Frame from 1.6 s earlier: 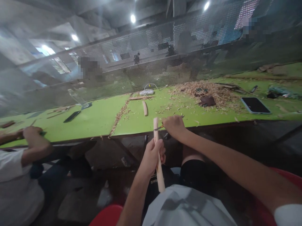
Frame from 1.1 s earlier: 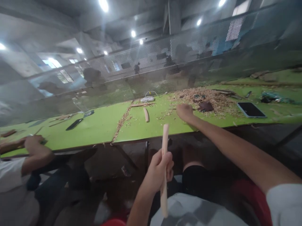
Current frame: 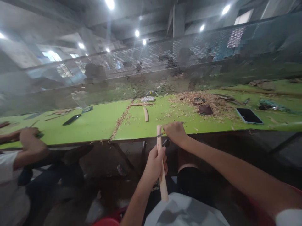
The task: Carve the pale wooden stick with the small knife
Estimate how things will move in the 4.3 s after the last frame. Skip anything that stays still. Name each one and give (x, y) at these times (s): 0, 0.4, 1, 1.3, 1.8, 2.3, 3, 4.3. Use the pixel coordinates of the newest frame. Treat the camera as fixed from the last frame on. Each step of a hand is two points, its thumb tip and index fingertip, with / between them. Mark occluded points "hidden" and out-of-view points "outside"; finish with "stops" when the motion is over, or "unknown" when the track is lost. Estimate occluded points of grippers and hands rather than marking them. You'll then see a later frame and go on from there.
pale wooden stick: (161, 163) (171, 180) (160, 173) (162, 170) (159, 163) (157, 161) (151, 163) (153, 173)
small carving knife: (163, 134) (175, 113) (166, 144) (165, 143) (160, 135) (158, 127) (168, 116) (173, 115)
left hand: (169, 144)/(162, 152) (177, 156)/(170, 166) (168, 151)/(164, 161) (169, 150)/(166, 160) (166, 145)/(160, 155) (164, 144)/(158, 155) (157, 147)/(153, 157) (164, 156)/(160, 167)
right hand: (167, 128)/(166, 131) (181, 115)/(182, 115) (169, 139)/(169, 143) (168, 136)/(168, 140) (164, 129)/(163, 131) (163, 122)/(162, 124) (170, 118)/(172, 118) (175, 116)/(177, 117)

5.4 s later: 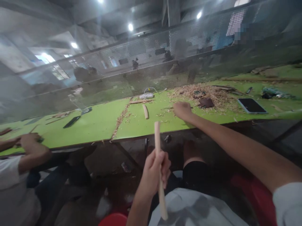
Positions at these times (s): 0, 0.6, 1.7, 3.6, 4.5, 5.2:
pale wooden stick: (159, 169) (161, 167) (163, 175) (160, 175) (158, 173) (156, 157)
small carving knife: (171, 108) (162, 141) (173, 109) (168, 108) (160, 112) (162, 140)
left hand: (167, 153)/(164, 165) (163, 145)/(164, 157) (169, 150)/(168, 162) (162, 149)/(160, 160) (167, 153)/(163, 162) (159, 139)/(160, 150)
right hand: (175, 109)/(175, 110) (165, 134)/(166, 138) (178, 110)/(178, 111) (174, 108)/(173, 110) (166, 110)/(166, 112) (163, 134)/(163, 138)

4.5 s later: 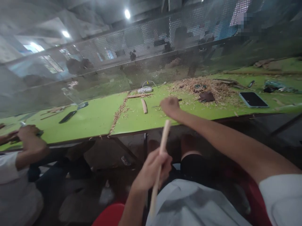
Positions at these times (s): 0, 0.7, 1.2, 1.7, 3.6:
pale wooden stick: (159, 168) (157, 152) (153, 147) (151, 150) (165, 159)
small carving knife: (160, 105) (162, 134) (156, 127) (154, 116) (171, 103)
left hand: (167, 148)/(164, 157) (159, 134)/(160, 144) (156, 130)/(156, 140) (157, 133)/(156, 144) (171, 140)/(170, 151)
right hand: (166, 104)/(166, 106) (163, 129)/(164, 132) (159, 120)/(159, 123) (161, 110)/(160, 112) (174, 106)/(175, 105)

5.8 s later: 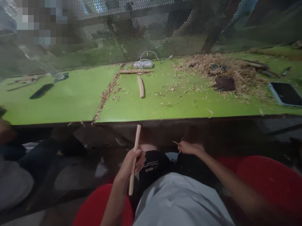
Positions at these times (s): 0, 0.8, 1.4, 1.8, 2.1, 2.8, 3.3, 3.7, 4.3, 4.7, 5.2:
pale wooden stick: (134, 159) (139, 138) (162, 90) (172, 82) (167, 85) (162, 86) (161, 83) (161, 86) (155, 99) stops
small carving knife: (177, 144) (183, 102) (188, 61) (188, 69) (182, 76) (179, 74) (180, 73) (180, 72) (180, 75) (179, 75) (177, 77)
left hand: (141, 148)/(138, 156) (145, 131)/(144, 133) (170, 81)/(168, 92) (173, 76)/(173, 80) (173, 75)/(173, 83) (170, 76)/(169, 81) (168, 76)/(167, 79) (166, 81)/(165, 80) (169, 82)/(172, 78) (168, 80)/(169, 80) (166, 79)/(167, 80)
right hand: (179, 148)/(180, 152) (175, 149)/(173, 151) (180, 70)/(191, 75) (182, 71)/(185, 78) (180, 75)/(181, 81) (179, 75)/(179, 80) (179, 74)/(180, 79) (181, 73)/(180, 77) (181, 74)/(178, 77) (181, 74)/(180, 78) (179, 76)/(179, 81)

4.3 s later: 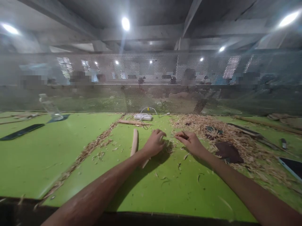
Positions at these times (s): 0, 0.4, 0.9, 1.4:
left hand: (164, 141)/(167, 137) (163, 138)/(164, 139) (161, 137)/(161, 139) (161, 137)/(161, 139)
right hand: (176, 136)/(174, 137) (176, 136)/(175, 139) (174, 139)/(174, 142) (172, 142)/(173, 146)

